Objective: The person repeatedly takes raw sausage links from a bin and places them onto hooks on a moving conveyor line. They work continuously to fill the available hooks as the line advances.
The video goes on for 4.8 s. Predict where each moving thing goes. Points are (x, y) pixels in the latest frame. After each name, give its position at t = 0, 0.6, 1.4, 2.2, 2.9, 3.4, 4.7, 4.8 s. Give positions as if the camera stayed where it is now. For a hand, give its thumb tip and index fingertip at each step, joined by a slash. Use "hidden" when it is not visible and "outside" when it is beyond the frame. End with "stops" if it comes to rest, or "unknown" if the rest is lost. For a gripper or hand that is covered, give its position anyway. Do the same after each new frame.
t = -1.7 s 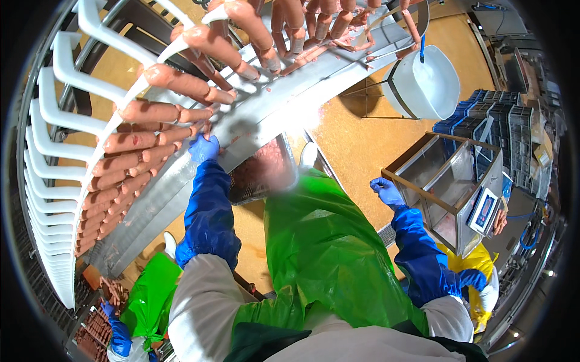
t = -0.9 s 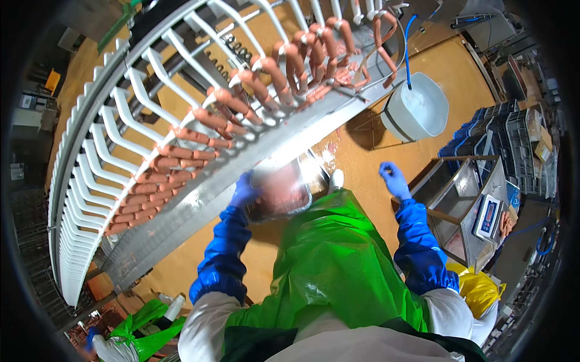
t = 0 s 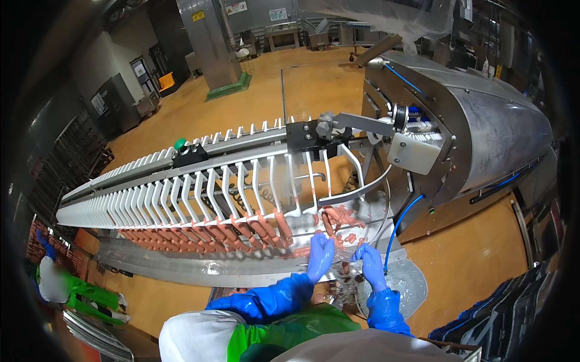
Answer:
sausage strand with thin casing: (327, 226) (289, 255) (265, 304) (211, 291) (208, 302) (193, 286) (178, 272) (181, 271)
left hand: (331, 241)/(326, 238) (297, 258)/(303, 248) (271, 300)/(271, 297) (200, 253)/(205, 263) (214, 287)/(210, 277) (215, 281)/(218, 278) stops
right hand: (360, 251)/(355, 255) (342, 254)/(344, 247) (291, 301)/(294, 300) (262, 276)/(266, 275) (214, 282)/(223, 283) (204, 287)/(215, 290) (199, 257)/(201, 267) (201, 256)/(202, 266)

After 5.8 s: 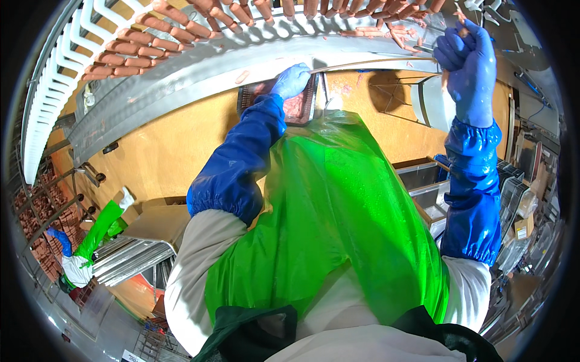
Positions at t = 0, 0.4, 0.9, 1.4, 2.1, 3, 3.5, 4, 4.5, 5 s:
sausage strand with thin casing: (385, 60) (409, 68) (395, 74) (431, 87) (450, 141) (445, 123) (444, 113) (437, 101) (438, 107) (490, 150)
left hand: (307, 74)/(307, 75) (311, 79)/(311, 79) (305, 90)/(304, 89) (259, 76)/(249, 69) (396, 141)/(401, 113) (387, 96)/(387, 93) (302, 121)/(302, 119) (293, 144)/(294, 144) (408, 104)/(409, 101) (491, 144)/(485, 163)
right hand: (463, 20)/(468, 43) (497, 41)/(492, 47) (501, 45)/(502, 55) (510, 79)/(509, 90) (474, 118)/(468, 118) (473, 113)/(468, 124) (462, 89)/(460, 100) (448, 74)/(446, 86) (449, 107)/(444, 100) (482, 163)/(480, 163)

